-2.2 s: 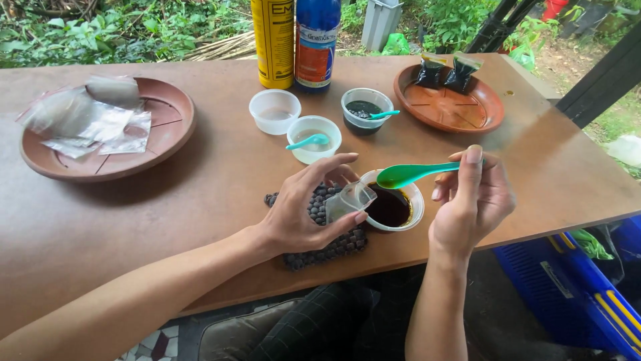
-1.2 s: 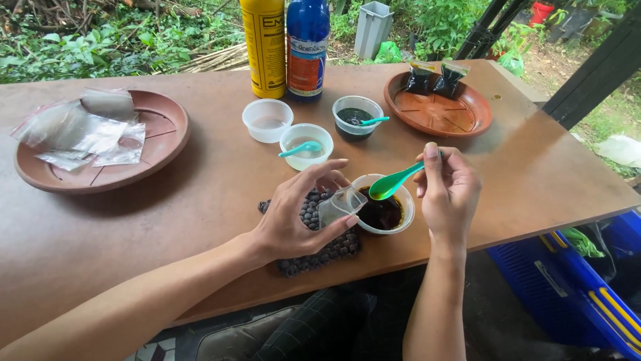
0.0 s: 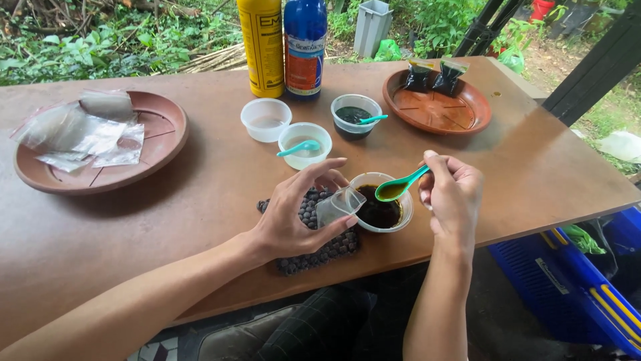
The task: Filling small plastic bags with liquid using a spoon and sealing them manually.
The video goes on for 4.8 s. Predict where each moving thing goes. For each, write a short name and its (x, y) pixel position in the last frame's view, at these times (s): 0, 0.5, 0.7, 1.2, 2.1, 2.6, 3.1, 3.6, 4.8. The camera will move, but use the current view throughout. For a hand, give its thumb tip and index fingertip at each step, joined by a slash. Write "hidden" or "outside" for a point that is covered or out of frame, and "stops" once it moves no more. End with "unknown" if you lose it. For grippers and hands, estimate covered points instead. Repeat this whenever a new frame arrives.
teal green plastic spoon: (407, 182) (402, 183) (380, 183) (396, 177) (391, 186) (405, 185) (402, 183) (366, 187) (390, 180)
right hand: (427, 154)/(419, 167) (431, 152)/(421, 167) (416, 152)/(402, 168) (449, 153)/(428, 161) (409, 149)/(403, 168) (421, 157)/(416, 170) (424, 151)/(418, 166) (388, 172)/(385, 176) (408, 149)/(402, 166)

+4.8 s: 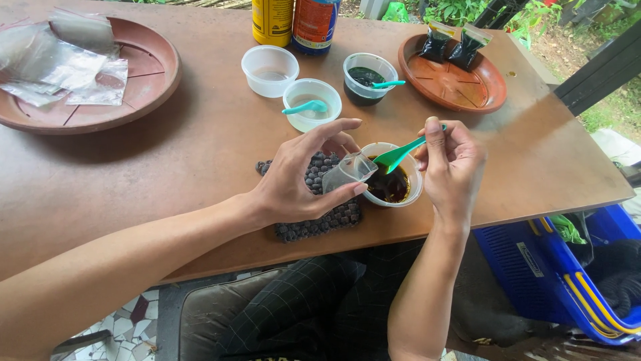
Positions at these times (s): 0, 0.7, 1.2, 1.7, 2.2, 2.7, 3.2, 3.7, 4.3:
teal green plastic spoon: (404, 151) (425, 157) (407, 152) (393, 152) (418, 146) (404, 151) (408, 158) (420, 158) (388, 149)
right hand: (430, 119)/(419, 137) (448, 128)/(440, 142) (444, 120)/(430, 137) (438, 133)/(420, 140) (466, 116)/(448, 130) (438, 118)/(425, 134) (434, 127)/(425, 142) (447, 127)/(439, 141) (429, 115)/(414, 133)

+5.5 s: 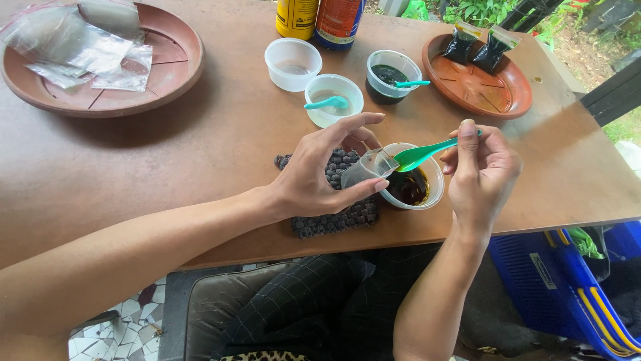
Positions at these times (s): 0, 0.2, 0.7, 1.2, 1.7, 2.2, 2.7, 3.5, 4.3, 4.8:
teal green plastic spoon: (427, 151) (426, 153) (433, 163) (442, 161) (421, 146) (427, 147) (432, 157) (444, 152) (421, 163) (446, 160)
right hand: (469, 121)/(452, 139) (462, 121)/(448, 140) (460, 130)/(451, 151) (476, 130)/(469, 152) (464, 115)/(447, 132) (486, 128)/(463, 138) (478, 128)/(460, 142) (488, 129)/(472, 140) (456, 127)/(441, 148) (482, 130)/(471, 149)

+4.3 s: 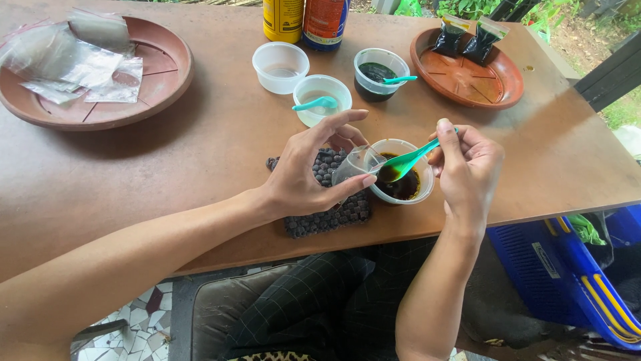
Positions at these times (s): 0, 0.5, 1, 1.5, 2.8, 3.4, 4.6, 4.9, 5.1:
teal green plastic spoon: (412, 157) (436, 154) (396, 144) (437, 140) (427, 153) (428, 153) (422, 156) (435, 152) (432, 146)
right hand: (444, 120)/(431, 142) (470, 122)/(461, 142) (436, 114)/(422, 132) (494, 123)/(471, 134) (462, 128)/(453, 138) (461, 129)/(452, 139) (453, 124)/(443, 147) (471, 122)/(461, 146) (472, 113)/(460, 138)

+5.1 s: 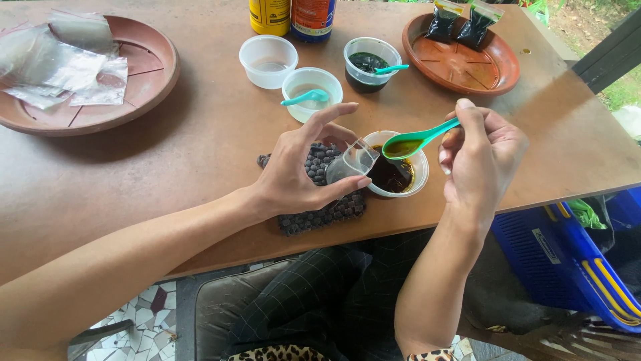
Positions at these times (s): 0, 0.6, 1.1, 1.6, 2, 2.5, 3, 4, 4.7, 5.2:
teal green plastic spoon: (424, 137) (395, 136) (427, 133) (412, 147) (419, 137) (410, 140) (401, 149) (427, 147) (387, 138) (448, 126)
small clear plastic zip bag: (351, 163) (346, 162) (349, 161) (346, 161) (345, 161) (345, 162) (344, 163) (346, 163) (341, 162) (348, 149)
left hand: (367, 181)/(354, 106) (365, 175)/(351, 104) (363, 174)/(351, 105) (362, 176)/(350, 105) (361, 177)/(350, 108) (361, 177)/(351, 108) (361, 178)/(350, 108) (361, 178)/(351, 108) (361, 173)/(347, 102) (361, 167)/(348, 96)
right hand: (463, 101)/(452, 127) (446, 115)/(429, 125) (482, 107)/(458, 122) (453, 109)/(437, 129) (465, 108)/(447, 125) (448, 109)/(435, 125) (430, 111)/(417, 132) (464, 112)/(450, 133) (428, 117)/(417, 127) (519, 116)/(491, 128)

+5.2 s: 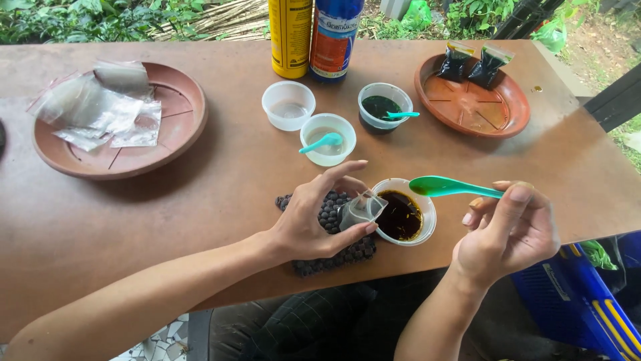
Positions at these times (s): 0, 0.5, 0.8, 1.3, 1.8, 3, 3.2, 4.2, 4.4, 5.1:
teal green plastic spoon: (455, 188) (448, 184) (447, 183) (425, 191) (422, 190) (426, 193) (422, 197) (424, 198) (417, 199) (418, 199)
right hand: (521, 188)/(496, 192) (509, 182)/(487, 185) (504, 178)/(484, 184) (462, 167)/(446, 178) (459, 167)/(444, 177) (467, 172)/(450, 181) (457, 177)/(442, 186) (468, 176)/(447, 185) (454, 177)/(436, 186) (452, 172)/(435, 186)

